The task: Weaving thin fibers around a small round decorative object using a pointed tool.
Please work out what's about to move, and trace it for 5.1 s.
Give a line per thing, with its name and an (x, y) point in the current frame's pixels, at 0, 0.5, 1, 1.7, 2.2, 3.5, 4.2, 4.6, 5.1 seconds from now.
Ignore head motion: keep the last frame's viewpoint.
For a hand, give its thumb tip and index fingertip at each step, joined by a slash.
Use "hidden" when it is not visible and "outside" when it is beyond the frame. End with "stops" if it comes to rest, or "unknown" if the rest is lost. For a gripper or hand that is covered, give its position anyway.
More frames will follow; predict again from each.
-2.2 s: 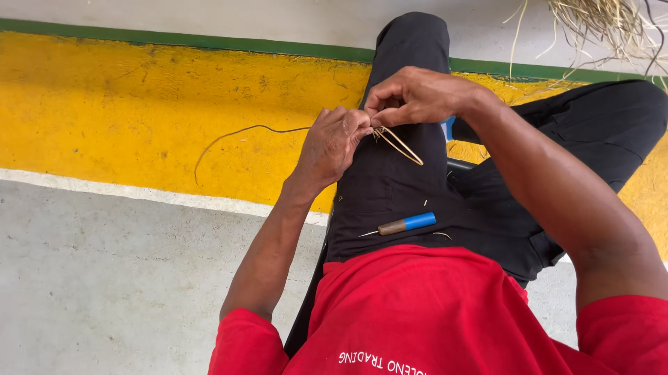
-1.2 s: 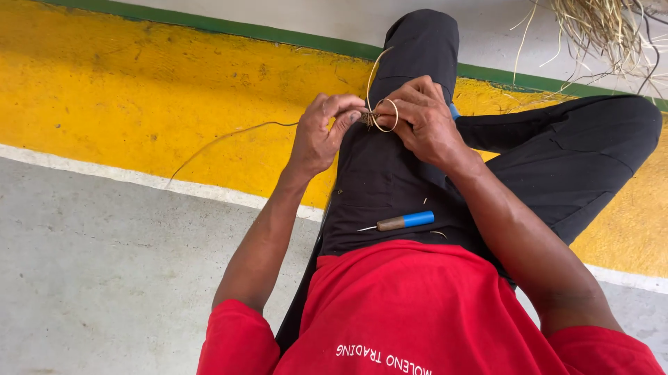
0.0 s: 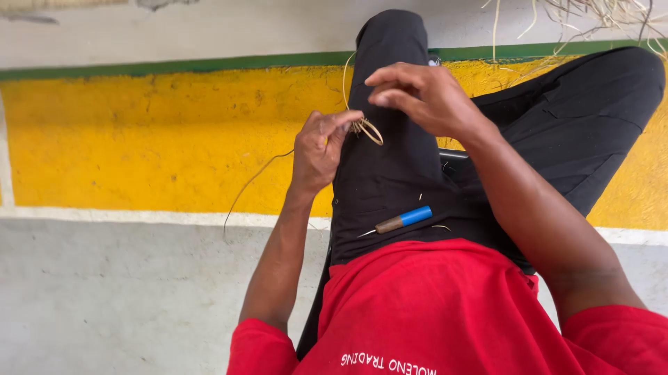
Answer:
pale weaving fiber strand: (347, 89) (355, 106) (363, 46) (371, 78) (374, 91) (361, 88) (374, 83) (375, 82) (377, 94)
left hand: (352, 122)/(361, 112) (352, 125)/(360, 114) (339, 112)/(339, 98) (348, 118)/(350, 110) (348, 125)/(350, 113) (340, 127)/(344, 118) (345, 124)/(352, 114) (345, 127)/(353, 115) (351, 134)/(346, 126)
right hand: (376, 107)/(367, 89) (345, 69)/(344, 77) unknown

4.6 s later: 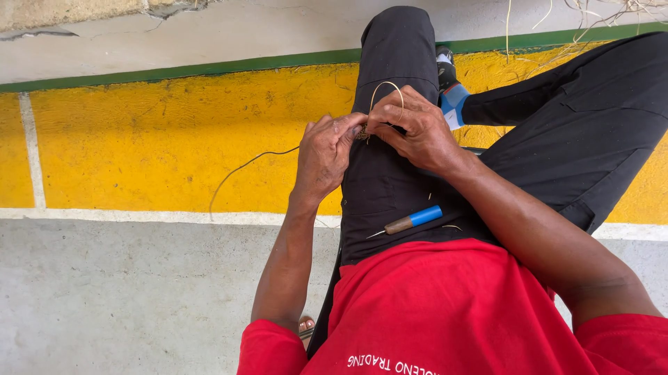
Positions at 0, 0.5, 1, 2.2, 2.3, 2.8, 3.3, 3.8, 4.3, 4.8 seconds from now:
small woven fiber ring: (362, 132) (365, 133) (364, 139) (363, 119) (365, 119) (367, 124) (364, 122) (363, 121) (366, 125) (369, 126)
blue-handled awl: (409, 221) (409, 221) (409, 221) (412, 144) (405, 144) (404, 148) (401, 143) (397, 140) (398, 143) (399, 146)
pale weaving fiber strand: (386, 82) (389, 94) (375, 108) (389, 38) (391, 37) (396, 61) (396, 62) (395, 56) (398, 65) (400, 61)
left hand: (358, 128)/(366, 117) (363, 135)/(358, 128) (363, 143)/(357, 133) (373, 124)/(371, 115) (373, 124)/(371, 115) (373, 132)/(373, 121) stops
right hand: (371, 132)/(372, 125) (396, 154)/(396, 142) (378, 142)/(375, 135) (407, 158)/(394, 126) (396, 148)/(387, 121) (390, 153)/(384, 128) (390, 147)/(383, 122) (391, 144)/(379, 125) (392, 149)/(383, 127) (392, 152)/(381, 124)

